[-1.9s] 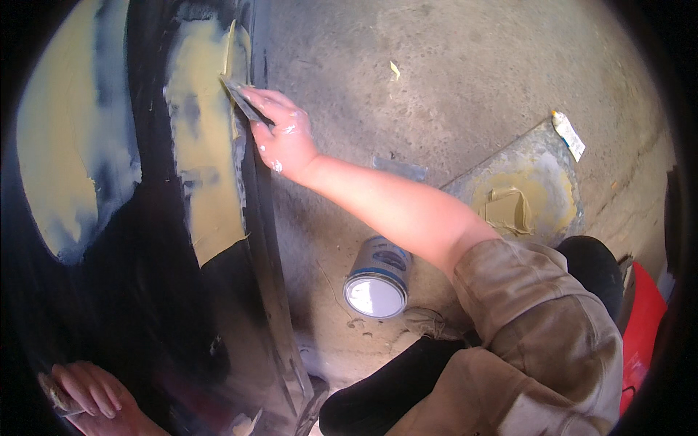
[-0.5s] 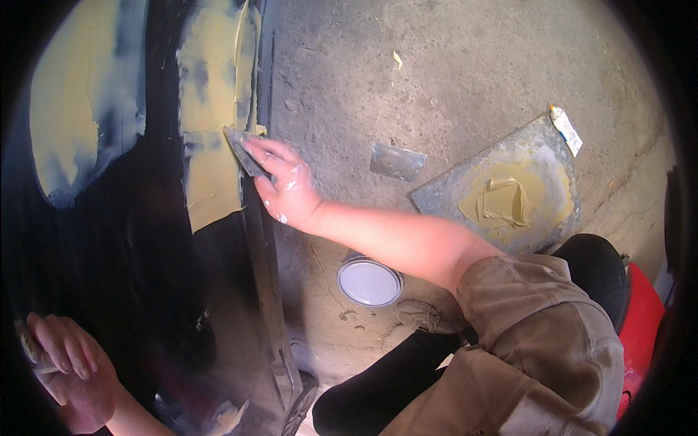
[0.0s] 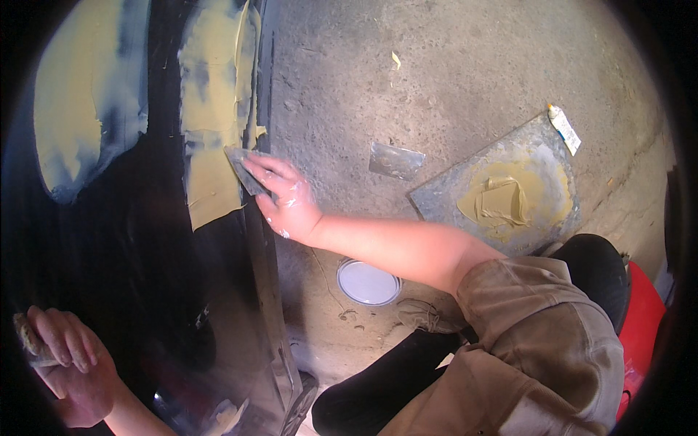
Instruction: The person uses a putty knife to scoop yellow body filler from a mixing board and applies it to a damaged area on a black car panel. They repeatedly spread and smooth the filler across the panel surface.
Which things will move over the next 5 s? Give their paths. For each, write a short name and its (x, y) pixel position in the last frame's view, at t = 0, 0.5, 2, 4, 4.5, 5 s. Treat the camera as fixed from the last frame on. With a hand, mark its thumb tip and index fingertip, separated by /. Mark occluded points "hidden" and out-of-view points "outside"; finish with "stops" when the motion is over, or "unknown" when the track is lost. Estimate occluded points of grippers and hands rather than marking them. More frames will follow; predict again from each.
flat rectangular metal spreader: (246, 171) (306, 150) hidden (467, 391) (446, 398) (453, 302)
wide putty knife with handle: hidden (39, 349) (279, 266) (352, 268) (312, 310) (250, 383)
right hand: (266, 195)/(247, 162) (312, 148)/(305, 137) unknown

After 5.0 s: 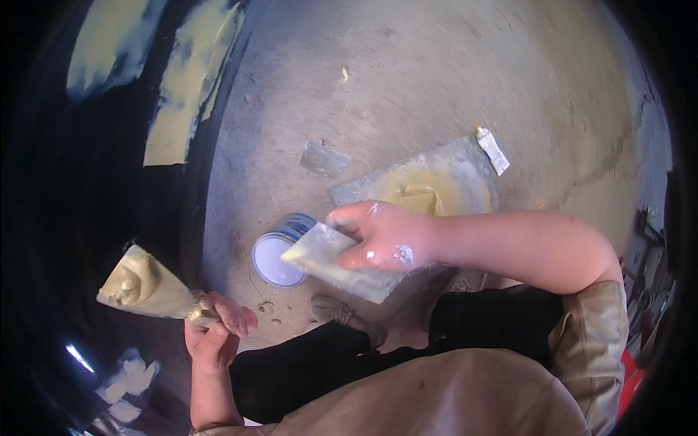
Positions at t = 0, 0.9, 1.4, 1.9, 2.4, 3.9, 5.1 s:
flat rectangular metal spreader: (339, 262) (157, 278) (248, 72) (266, 17) (250, 10) (208, 114) (214, 159)
wide putty knife with handle: (149, 290) (159, 249) (141, 268) (23, 221) (14, 202) (26, 211) (47, 165)
left hand: (214, 332)/(214, 300) (241, 304)/(218, 275) (204, 300)/(189, 298) (95, 244)/(66, 211) (79, 233)/(64, 221) (75, 232)/(64, 208) (85, 233)/(90, 211)
right hand: (341, 265)/(327, 246) (201, 308)/(151, 302) (252, 81)/(252, 75) (268, 23)/(268, 19) (250, 22)/(253, 10) (215, 135)/(209, 106) (224, 175)/(218, 159)

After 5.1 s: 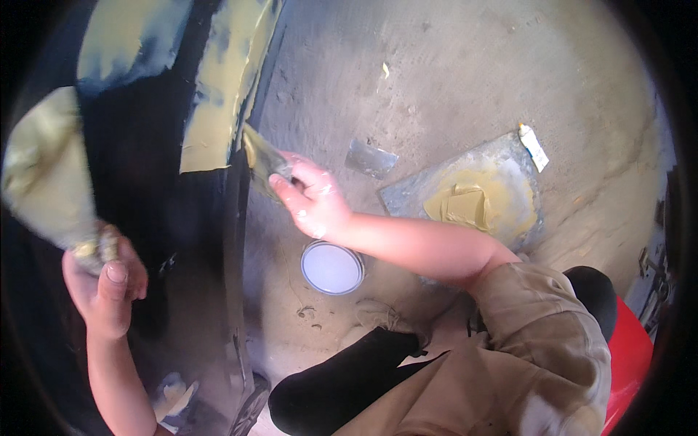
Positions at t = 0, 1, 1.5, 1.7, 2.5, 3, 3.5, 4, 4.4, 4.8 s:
flat rectangular metal spreader: (264, 162) (296, 117) (291, 39) (290, 37) outside outside (274, 31) (267, 49) (258, 70) (255, 87)
right hand: (276, 181)/(268, 163) (300, 120)/(295, 107) (294, 35)/(303, 34) (292, 32)/(300, 30) (302, 3)/outside (283, 14)/outside (273, 40)/(270, 19) (268, 65)/(266, 42) (261, 92)/(258, 67) (258, 112)/(254, 87)

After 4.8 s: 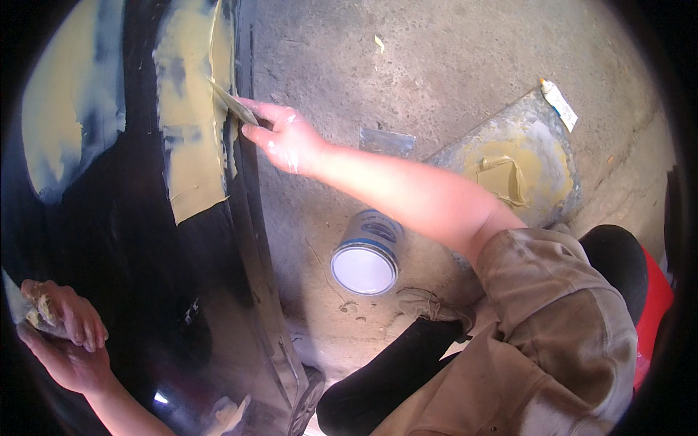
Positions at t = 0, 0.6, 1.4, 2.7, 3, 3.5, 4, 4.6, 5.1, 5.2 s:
flat rectangular metal spreader: (233, 105) (238, 142) (269, 178) (392, 231) (325, 120) (207, 181) (220, 172) (259, 147) (311, 242) (337, 262)
wide putty knife with handle: hidden hidden hidden (304, 266) (322, 274) (305, 293) (307, 294) (302, 290) (322, 267) (324, 269)
right hand: (244, 130)/(234, 104) (245, 159)/(225, 133) (280, 202)/(270, 192) (419, 241)/(388, 232) (346, 143)/(329, 130) (235, 168)/(201, 201) (245, 167)/(220, 193) (290, 139)/(258, 165) (322, 266)/(299, 251) (355, 276)/(316, 269)

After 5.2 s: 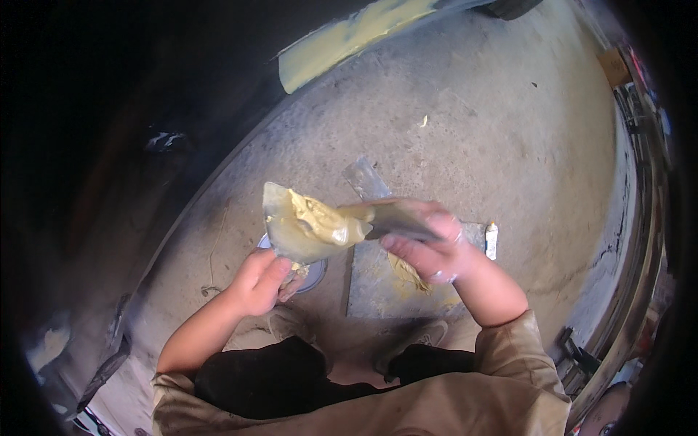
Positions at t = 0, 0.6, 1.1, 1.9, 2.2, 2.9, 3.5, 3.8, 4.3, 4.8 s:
flat rectangular metal spreader: (387, 220) (396, 67) (376, 26) (399, 69) (449, 136) (393, 193) (434, 2) (414, 4) (407, 29) (445, 64)
wide putty knife with handle: (305, 228) (249, 263) (230, 290) (264, 257) (315, 229) (293, 188) hidden hidden hidden outside
left hand: (282, 261)/(306, 263) (240, 290)/(265, 286) (228, 320)/(252, 309) (255, 290)/(278, 290) (294, 266)/(315, 271) (260, 255)/(304, 243) unknown
right hand: (384, 243)/(364, 214) (417, 88)/(392, 65) (392, 45)/(370, 28) (417, 88)/(398, 60) (435, 172)/(432, 141) (411, 203)/(381, 185) (441, 27)/outside (422, 31)/(407, 4) (415, 52)/(400, 28) (449, 83)/(451, 60)

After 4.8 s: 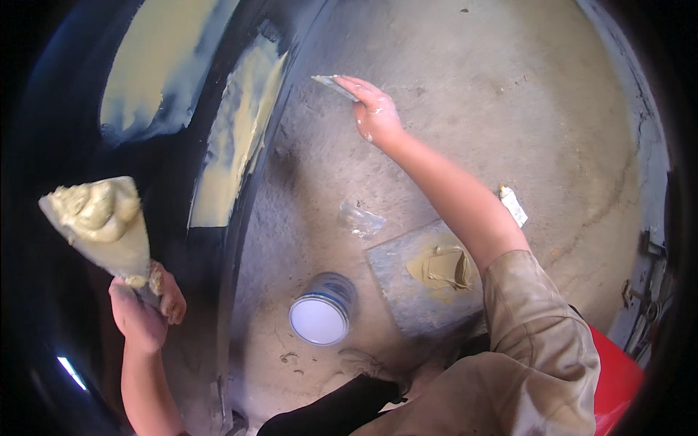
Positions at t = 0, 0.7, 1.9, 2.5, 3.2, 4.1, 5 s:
flat rectangular metal spreader: (336, 88) (384, 279) (325, 264) (319, 73) (271, 99) (242, 169) (240, 241)
wide putty knife with handle: (104, 227) (303, 295) (210, 341) hidden hidden hidden (28, 302)
left hand: (105, 282)/(158, 274) (281, 333)/(311, 337) (210, 365)/(252, 353) (27, 298)/(47, 283) unknown
right hand: (356, 100)/(336, 81) (390, 316)/(359, 265) (354, 280)/(341, 263) (326, 93)/(323, 75) (279, 118)/(274, 89) (256, 195)/(249, 161) (261, 260)/(238, 238)

